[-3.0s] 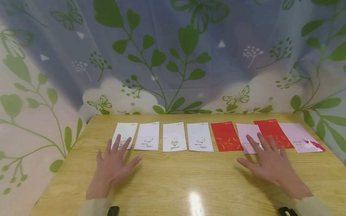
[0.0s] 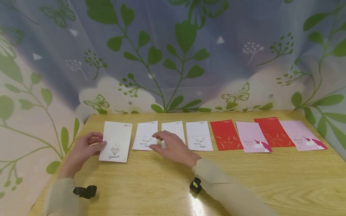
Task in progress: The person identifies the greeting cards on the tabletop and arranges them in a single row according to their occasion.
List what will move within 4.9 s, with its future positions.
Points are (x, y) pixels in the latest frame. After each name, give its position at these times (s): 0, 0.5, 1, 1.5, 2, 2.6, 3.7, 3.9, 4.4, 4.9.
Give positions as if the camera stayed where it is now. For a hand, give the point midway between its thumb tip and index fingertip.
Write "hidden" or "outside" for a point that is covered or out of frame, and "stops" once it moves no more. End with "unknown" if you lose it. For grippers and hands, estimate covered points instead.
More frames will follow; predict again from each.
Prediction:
white card with gold diamond: (116, 142) (120, 158) (114, 166) (102, 168) (92, 170) (90, 172) stops
left hand: (110, 139) (113, 154) (111, 158) (99, 161) (89, 162) (86, 163) (88, 165) (88, 164) (100, 141) (114, 138)
right hand: (153, 140) (140, 142) (133, 151) (116, 171) (108, 180) (103, 179) (113, 177) (119, 173) (136, 155) (156, 143)

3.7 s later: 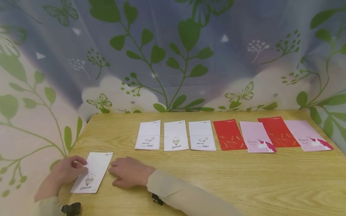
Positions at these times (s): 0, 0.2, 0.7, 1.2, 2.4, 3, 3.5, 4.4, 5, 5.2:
left hand: (91, 164) (91, 163) (103, 140) (117, 137) (162, 129) (168, 127) (168, 127) (168, 122) (167, 121) (166, 121)
right hand: (116, 176) (122, 172) (139, 155) (158, 143) (181, 129) (182, 128) (182, 130) (182, 129) (183, 128) (183, 127)

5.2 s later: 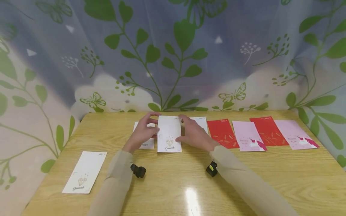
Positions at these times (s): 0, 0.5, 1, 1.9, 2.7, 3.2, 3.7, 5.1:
white card with gold diamond: (169, 134) (166, 137) (161, 146) (147, 158) (128, 167) (119, 170) (114, 170) (110, 170)
left hand: (160, 120) (156, 123) (151, 130) (137, 140) (122, 147) (108, 148) (104, 156) (104, 158)
right hand: (178, 126) (176, 125) (172, 132) (157, 143) (140, 151) (132, 153) (128, 153) (129, 161)

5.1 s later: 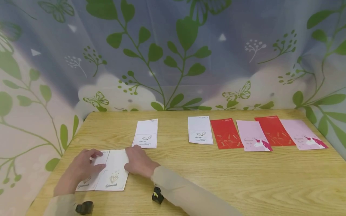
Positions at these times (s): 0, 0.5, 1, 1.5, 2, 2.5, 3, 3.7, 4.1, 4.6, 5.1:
white card with heart lettering: (145, 134) (145, 134) (145, 134) (145, 134) (145, 134) (145, 134) (145, 134) (146, 133) (146, 133) (145, 132) (149, 126)
left hand: (107, 157) (108, 157) (108, 156) (113, 143) (124, 136) (138, 128) (145, 125) (145, 127) (144, 126) (144, 120) (145, 114)
right hand: (131, 160) (133, 161) (132, 154) (141, 152) (150, 143) (157, 136) (159, 130) (156, 128) (156, 127) (155, 126) (159, 114)

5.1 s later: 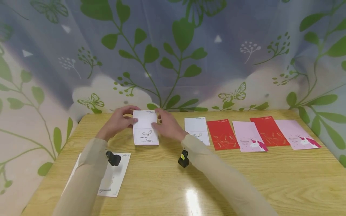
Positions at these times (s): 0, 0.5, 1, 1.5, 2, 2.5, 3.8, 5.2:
white card with heart lettering: (145, 128) (149, 126) (151, 132) (151, 140) (150, 151) (149, 163) (148, 173) (151, 176)
left hand: (141, 115) (143, 114) (146, 118) (145, 124) (145, 133) (145, 144) (145, 153) (148, 149)
right hand: (155, 116) (158, 113) (162, 117) (161, 123) (161, 134) (159, 144) (158, 170) (167, 157)

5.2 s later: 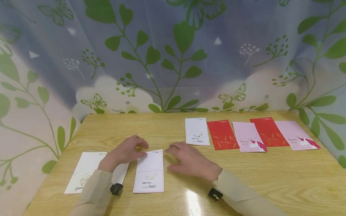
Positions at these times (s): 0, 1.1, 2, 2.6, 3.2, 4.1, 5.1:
white card with heart lettering: (197, 131) (197, 131) (197, 131) (197, 131) (197, 129) (197, 129) (192, 142)
left hand: (149, 148) (174, 128) (186, 123) (186, 123) (189, 117) (187, 115) (180, 126)
right hand: (167, 156) (195, 132) (202, 123) (201, 124) (202, 123) (206, 116) (200, 127)

